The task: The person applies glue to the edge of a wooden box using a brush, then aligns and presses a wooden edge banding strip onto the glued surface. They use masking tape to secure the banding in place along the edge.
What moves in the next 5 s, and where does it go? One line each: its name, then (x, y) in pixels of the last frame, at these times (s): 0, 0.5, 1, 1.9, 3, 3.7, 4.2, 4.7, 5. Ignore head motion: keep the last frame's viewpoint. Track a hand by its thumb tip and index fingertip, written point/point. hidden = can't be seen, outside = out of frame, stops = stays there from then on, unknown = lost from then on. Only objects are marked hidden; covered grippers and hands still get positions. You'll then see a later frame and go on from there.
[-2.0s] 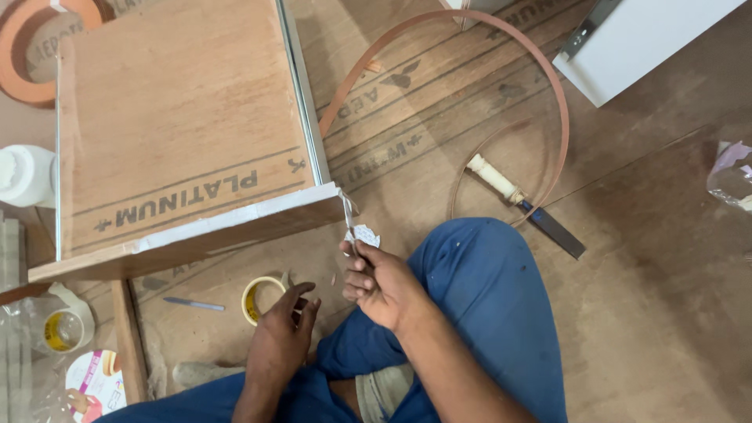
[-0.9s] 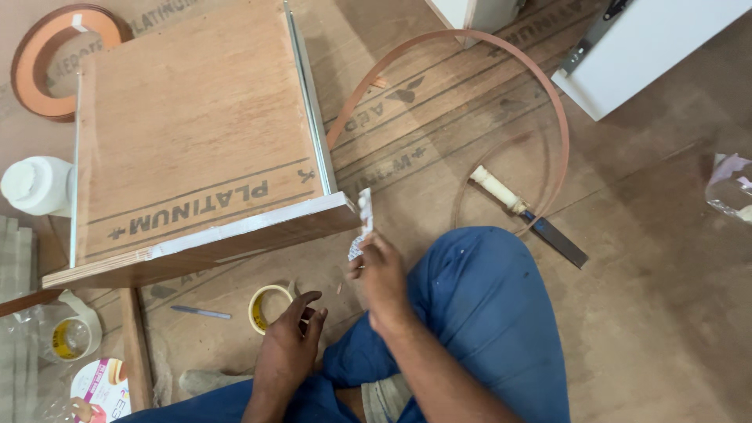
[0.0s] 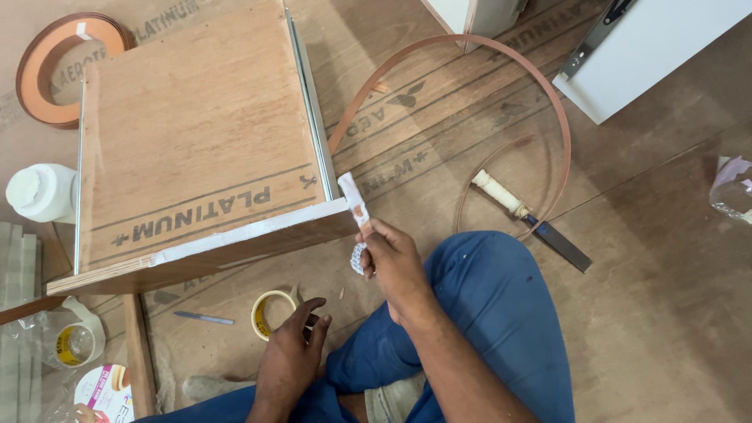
small flat glue spreader: (357, 209) (354, 225) (371, 234) (384, 219) (373, 231) (367, 230) (376, 227) (366, 212) (356, 232)
right hand: (369, 230)/(358, 242) (354, 260)/(356, 239) (371, 251)/(361, 249) (386, 238)/(373, 239) (371, 247)/(365, 243) (364, 245)/(361, 242) (373, 246)/(368, 242) (377, 227)/(370, 229) (353, 255)/(353, 248)

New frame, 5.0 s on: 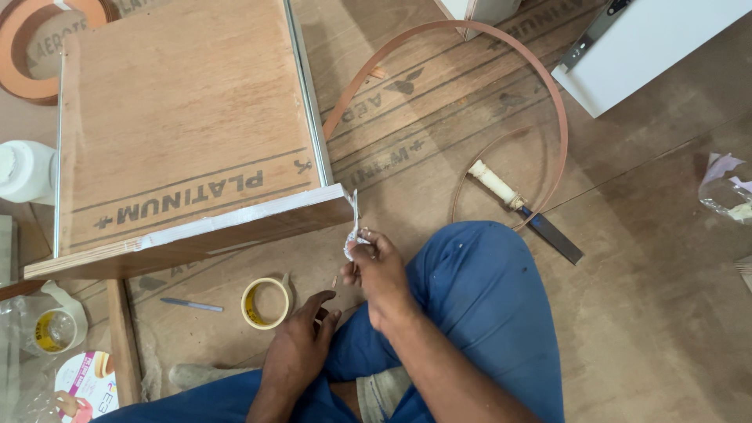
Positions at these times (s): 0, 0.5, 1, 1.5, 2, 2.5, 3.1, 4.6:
small flat glue spreader: (355, 222) (364, 219) (357, 205) (341, 233) (179, 244) (272, 244) (238, 236) (364, 203)
left hand: (336, 314)/(330, 293) (338, 316)/(332, 295) (338, 316)/(333, 293) (344, 260)/(333, 253) (195, 262)/(176, 253) (274, 283)/(261, 259) (240, 264)/(231, 240) (364, 248)/(358, 216)
right hand: (351, 245)/(351, 238) (363, 241)/(361, 232) (363, 236)/(355, 230) (348, 266)/(346, 237) (364, 258)/(355, 248) (360, 261)/(349, 255) (365, 259)/(356, 255) (426, 218)/(411, 213)

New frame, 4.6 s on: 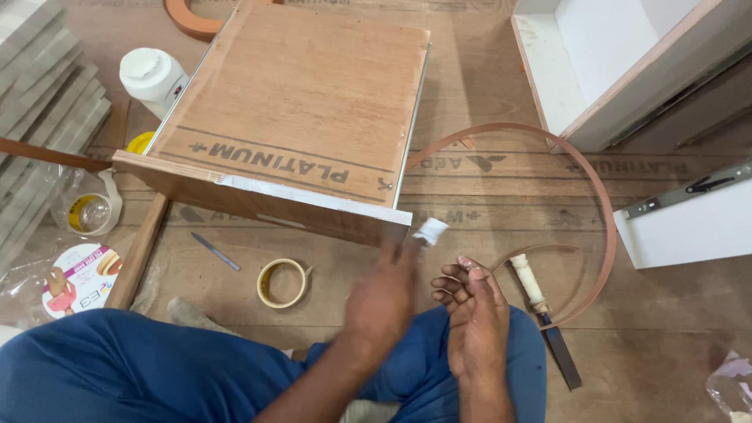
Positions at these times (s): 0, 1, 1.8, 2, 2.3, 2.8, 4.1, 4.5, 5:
small flat glue spreader: (423, 235) (184, 114) (74, 73) stops
left hand: (411, 272)/(417, 243) (182, 113)/(162, 102) (24, 61)/outside (192, 219)/(153, 174) (266, 190)/(207, 188) (317, 208)/(250, 190) (299, 229)/(262, 179) (414, 265)/(399, 209) (388, 279)/(364, 220)
right hand: (476, 272)/(461, 263) (506, 268)/(505, 270) (492, 233)/(498, 233) (430, 244)/(440, 229) (379, 261)/(383, 242) (377, 278)/(379, 261) (397, 281)/(392, 266) (500, 290)/(487, 266) (494, 279)/(429, 238)

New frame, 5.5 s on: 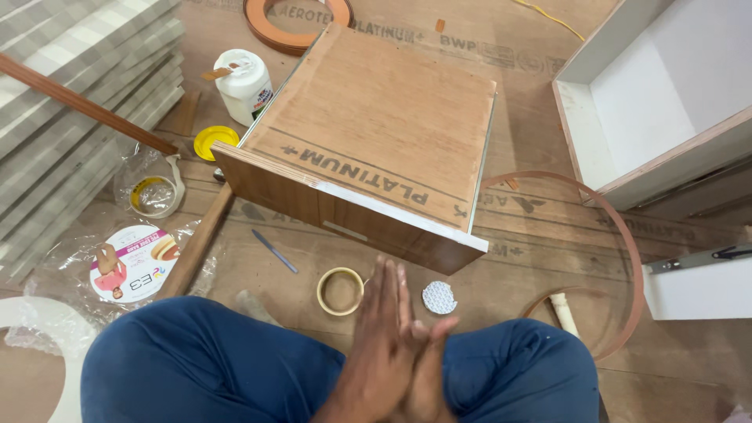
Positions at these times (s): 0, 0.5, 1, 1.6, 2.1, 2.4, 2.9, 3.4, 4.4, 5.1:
plywood drawer box: (370, 139) (370, 139) (370, 139) (370, 139) (370, 139) (370, 139) (370, 139) (384, 132) stops
left hand: (419, 332)/(392, 279) (393, 299)/(364, 258) (370, 341)/(338, 292) (341, 267)/(332, 250) (419, 339)/(407, 300) (386, 279)/(374, 254) (234, 192)/(175, 148) (247, 189)/(209, 144) (413, 179)/(399, 150) (417, 172)/(392, 145)
right hand: (460, 322)/(400, 273) (433, 309)/(373, 262) (392, 289)/(345, 266) (411, 347)/(344, 314) (443, 281)/(401, 269) (432, 337)/(357, 314) (452, 284)/(504, 245) (451, 261)/(498, 228) (428, 186)/(437, 163) (558, 256)/(579, 273)

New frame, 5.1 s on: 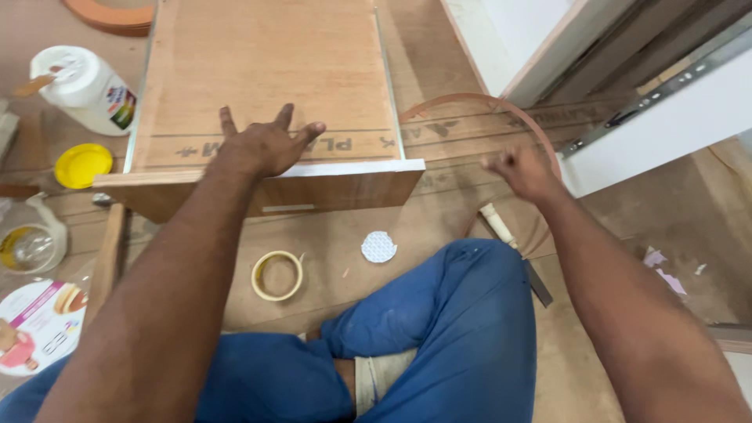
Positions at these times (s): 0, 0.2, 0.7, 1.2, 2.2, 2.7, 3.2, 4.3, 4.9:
curled wood-grain edge banding strip: (532, 125) (542, 133) (533, 136) (468, 159) (454, 112) (470, 116) (467, 116) (479, 118) (489, 124)
left hand: (320, 124)/(287, 103) (319, 119)/(286, 97) (325, 145)/(296, 104) (363, 155)/(373, 123) (257, 174)/(252, 153) (270, 181)/(267, 160) (258, 181)/(259, 164) (258, 185)/(261, 169) (344, 211)/(335, 164)
right hand: (484, 164)/(506, 174) (492, 207)/(505, 230) (494, 204)/(502, 201) (472, 167)/(463, 179) (441, 164)/(436, 144) (432, 171)/(430, 156) (426, 173)/(423, 159) (419, 178)/(417, 160) (417, 178)/(415, 161)

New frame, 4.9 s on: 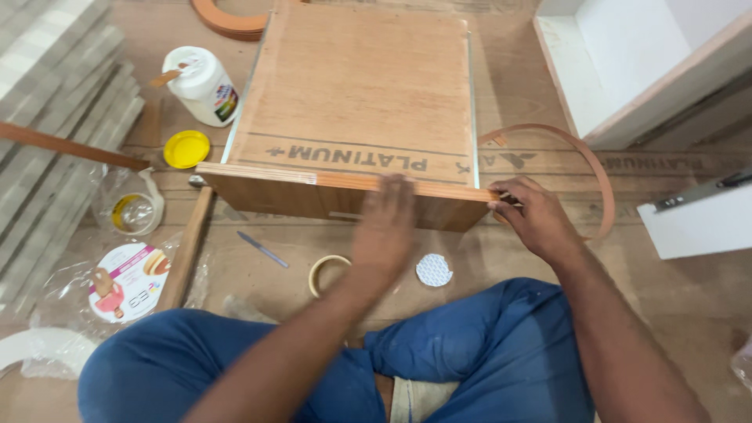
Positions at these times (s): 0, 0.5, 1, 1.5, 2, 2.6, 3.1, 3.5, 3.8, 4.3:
curled wood-grain edge banding strip: (599, 172) (600, 167) (605, 170) (602, 171) (596, 172) (606, 174) (596, 178) (586, 165) stops
cream masking tape roll: (330, 276) (330, 276) (330, 276) (330, 276) (330, 276) (345, 250) (333, 228) (323, 223) (321, 214) (321, 205)
left hand: (409, 226)/(408, 179) (368, 230)/(333, 178) (381, 241)/(360, 178) (382, 244)/(358, 179) (359, 217)/(339, 180) (360, 262)/(342, 254) (346, 242)/(341, 235) (345, 226)/(349, 231) (330, 198)/(343, 218) (330, 193)/(340, 205)
right hand: (490, 206)/(490, 188) (491, 203)/(491, 187) (492, 204)/(493, 187) (488, 226)/(496, 186) (474, 232)/(482, 187) (468, 224)/(488, 184) (434, 211)/(456, 172) (337, 191)/(350, 194) (328, 162)/(337, 169) (329, 157)/(335, 158)

